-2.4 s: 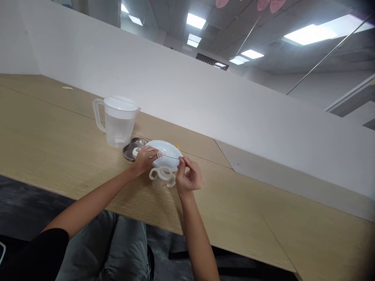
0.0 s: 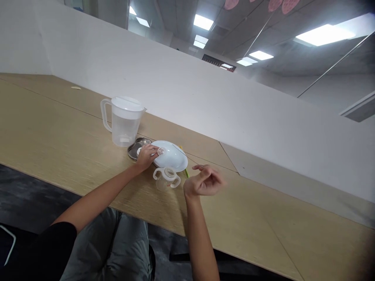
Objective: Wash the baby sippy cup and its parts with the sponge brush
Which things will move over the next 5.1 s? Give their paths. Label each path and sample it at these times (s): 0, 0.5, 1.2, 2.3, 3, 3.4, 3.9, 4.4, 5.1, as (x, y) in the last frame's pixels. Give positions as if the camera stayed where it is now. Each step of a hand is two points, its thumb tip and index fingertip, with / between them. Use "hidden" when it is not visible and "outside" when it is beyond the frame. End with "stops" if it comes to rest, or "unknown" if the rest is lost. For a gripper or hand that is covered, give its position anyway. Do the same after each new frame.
clear silicone spout with straw: (160, 151) (158, 149) (159, 152) (162, 152) (165, 156) (165, 155) (165, 157) (165, 155) (163, 154)
thin wire straw brush: (179, 163) (174, 157) (168, 160) (167, 156) (168, 157) (168, 157) (171, 162) (173, 164) (179, 165)
left hand: (160, 151)/(161, 154) (159, 150)/(158, 154) (158, 151)/(161, 155) (161, 153)/(164, 155) (164, 156)/(168, 157) (165, 156)/(168, 156) (164, 156)/(169, 158) (164, 156)/(169, 157) (162, 154)/(164, 157)
right hand: (206, 170)/(206, 171) (193, 154)/(191, 157) (179, 177)/(178, 176) (174, 162)/(170, 158) (168, 158)/(165, 159) (168, 159)/(164, 156) (172, 169)/(171, 167) (178, 175)/(177, 172) (201, 179)/(196, 175)

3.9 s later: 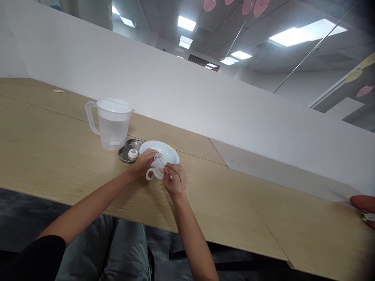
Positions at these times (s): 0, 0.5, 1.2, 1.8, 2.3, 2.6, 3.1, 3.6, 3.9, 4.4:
thin wire straw brush: (162, 162) (165, 164) (170, 164) (170, 164) (167, 162) (165, 160) (162, 159) stops
right hand: (164, 169)/(162, 167) (170, 174)/(169, 172) (192, 176)/(187, 173) (187, 176)/(184, 172) (182, 173)/(180, 171) (175, 168)/(176, 166) (173, 168)/(174, 166) (172, 168)/(172, 165) (170, 167)/(171, 164) (170, 166)/(169, 163)

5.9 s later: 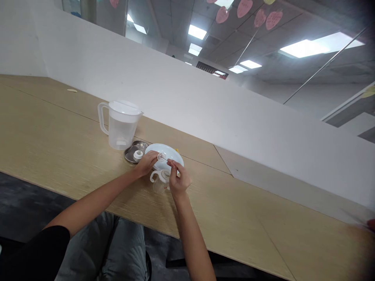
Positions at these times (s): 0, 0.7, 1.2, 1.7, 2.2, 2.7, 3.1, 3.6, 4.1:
right hand: (172, 166)/(170, 162) (171, 164)/(167, 160) (169, 163)/(166, 161) (166, 163)/(163, 159) (166, 161)/(163, 160) (164, 159)/(164, 162) (167, 158)/(166, 159) (169, 161)/(166, 162) (170, 163)/(169, 164)

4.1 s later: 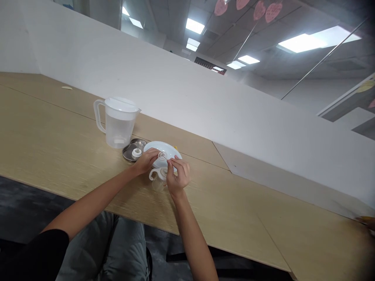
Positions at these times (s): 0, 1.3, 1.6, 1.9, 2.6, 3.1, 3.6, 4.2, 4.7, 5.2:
thin wire straw brush: (166, 158) (168, 161) (168, 162) (169, 163) (174, 165) (169, 162) stops
right hand: (169, 161)/(169, 162) (175, 168)/(175, 169) (175, 170)/(175, 170) (175, 171)/(176, 171) (184, 177)/(186, 175) (178, 174)/(180, 174) (175, 174)/(177, 174) (175, 175)/(175, 176) (174, 174)/(174, 174) (173, 173)/(174, 172)

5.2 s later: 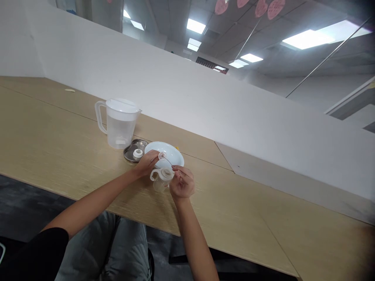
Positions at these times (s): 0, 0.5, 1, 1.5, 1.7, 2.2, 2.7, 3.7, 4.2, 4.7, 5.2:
right hand: (174, 173)/(175, 173) (174, 171)/(176, 171) (175, 167)/(176, 168) (171, 162)/(169, 163) (168, 159)/(166, 161) (168, 162)/(165, 164) (184, 175)/(180, 176) (178, 169)/(179, 169) (176, 167)/(176, 168) (175, 164)/(173, 166) (173, 160)/(171, 166)

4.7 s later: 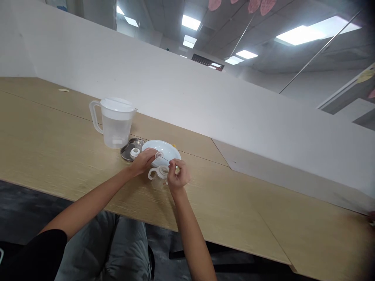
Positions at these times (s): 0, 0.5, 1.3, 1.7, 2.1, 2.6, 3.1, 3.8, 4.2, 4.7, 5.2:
clear silicone spout with straw: (158, 155) (158, 154) (159, 155) (158, 154) (156, 152) (153, 149) (151, 148) (156, 152) (157, 153) (157, 154) (158, 155)
left hand: (157, 156)/(161, 157) (158, 157)/(162, 158) (157, 155)/(162, 157) (157, 155)/(161, 157) (155, 154)/(158, 154) (152, 150)/(156, 150) (151, 149)/(154, 151) (155, 153)/(159, 152) (155, 153)/(160, 152) (156, 157)/(161, 155) (156, 157)/(161, 156)
right hand: (172, 162)/(170, 164) (170, 158)/(168, 164) (163, 161)/(163, 162) (170, 169)/(167, 167) (180, 172)/(178, 172) (180, 175)/(178, 175) (176, 174)/(175, 175) (175, 170)/(172, 171) (172, 167)/(171, 171) (167, 162)/(166, 166) (164, 160)/(165, 166)

